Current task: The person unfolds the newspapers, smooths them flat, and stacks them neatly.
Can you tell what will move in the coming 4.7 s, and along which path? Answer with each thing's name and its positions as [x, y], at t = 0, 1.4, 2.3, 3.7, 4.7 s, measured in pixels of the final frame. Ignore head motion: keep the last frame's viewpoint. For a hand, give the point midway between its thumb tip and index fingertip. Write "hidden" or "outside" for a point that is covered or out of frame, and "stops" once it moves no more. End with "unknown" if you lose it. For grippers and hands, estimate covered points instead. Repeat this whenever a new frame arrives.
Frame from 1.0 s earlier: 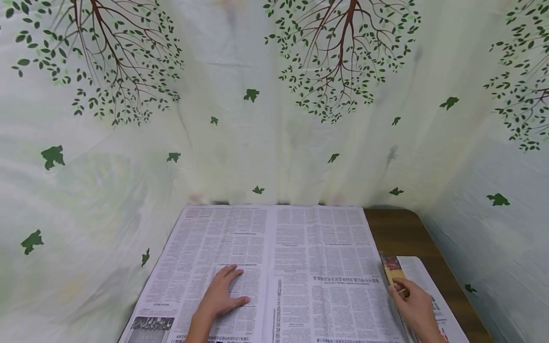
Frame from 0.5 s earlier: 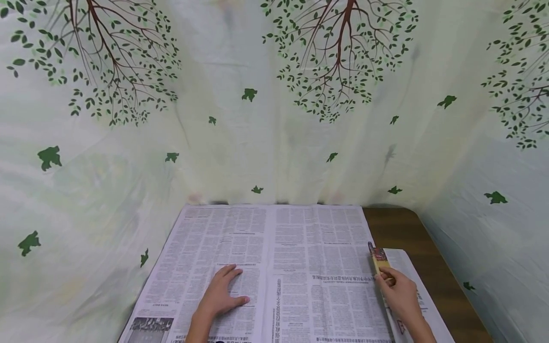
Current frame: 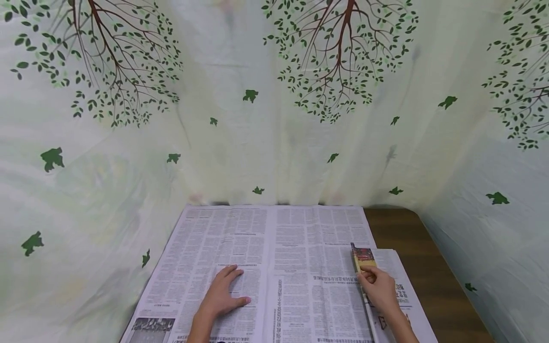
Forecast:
newspaper with red masthead and colour pictures: [390, 295] [361, 288] [361, 292] [324, 285] [318, 281]
right hand: [352, 270] [342, 270] [380, 286] [343, 276] [339, 273]

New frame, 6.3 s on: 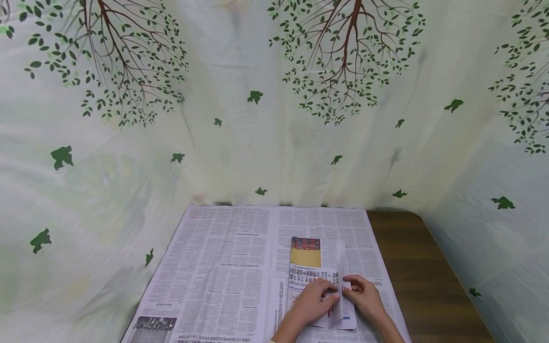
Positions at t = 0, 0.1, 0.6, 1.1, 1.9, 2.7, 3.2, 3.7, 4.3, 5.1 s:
newspaper with red masthead and colour pictures: [321, 280] [321, 280] [321, 281] [322, 281] [322, 282] [321, 280] [318, 280] [313, 280] [308, 279] [305, 278]
left hand: [331, 291] [332, 292] [328, 295] [327, 291] [319, 293] [296, 282] [282, 276] [268, 274] [259, 275] [249, 275]
right hand: [334, 283] [334, 283] [333, 284] [333, 286] [334, 287] [334, 286] [339, 285] [340, 285] [341, 285] [346, 283]

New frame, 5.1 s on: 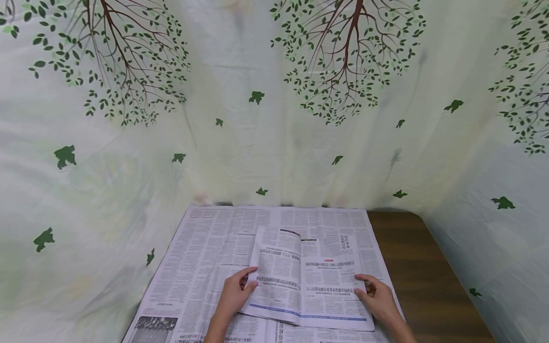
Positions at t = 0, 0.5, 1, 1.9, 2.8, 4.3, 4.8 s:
left hand: [251, 275] [246, 273] [244, 278] [246, 276] [244, 280] [244, 269] [244, 266]
right hand: [347, 283] [350, 282] [351, 282] [352, 281] [358, 275] [358, 279] [357, 274]

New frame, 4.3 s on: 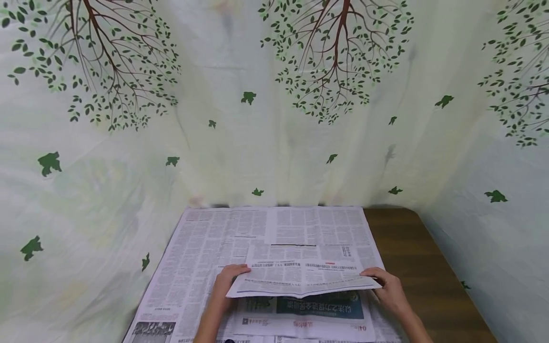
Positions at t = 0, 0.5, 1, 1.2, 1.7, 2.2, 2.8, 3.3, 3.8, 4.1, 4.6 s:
newspaper with red masthead and colour pictures: [305, 288] [306, 288] [305, 285] [305, 284] [304, 280] [304, 280] [303, 280] [303, 278] [303, 275] stops
left hand: [240, 271] [240, 268] [237, 263] [237, 261] [235, 254] [238, 257] [241, 264] stops
right hand: [355, 277] [353, 272] [353, 271] [353, 271] [351, 271] [354, 271] [349, 275] [349, 274] [347, 271] [347, 269] [349, 267]

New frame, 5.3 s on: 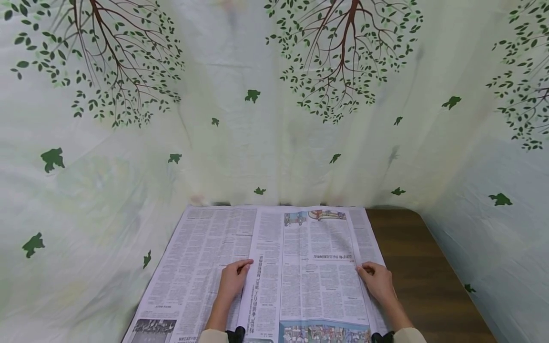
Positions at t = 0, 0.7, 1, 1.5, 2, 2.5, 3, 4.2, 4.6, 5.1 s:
left hand: [243, 262] [245, 262] [244, 261] [243, 261] [245, 262] [259, 272] [283, 277] [314, 284] [324, 284] [335, 285]
right hand: [351, 267] [350, 263] [349, 267] [351, 290] [353, 292] [351, 292] [351, 290] [346, 287] stops

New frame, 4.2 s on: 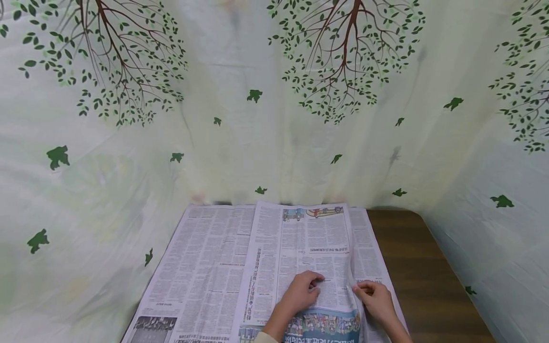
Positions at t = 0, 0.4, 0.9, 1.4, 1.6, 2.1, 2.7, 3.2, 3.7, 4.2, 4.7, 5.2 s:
left hand: [314, 284] [324, 284] [336, 285] [334, 285] [333, 285] [334, 285] [331, 285] [330, 284] [329, 283] [324, 280] [312, 277] [298, 275]

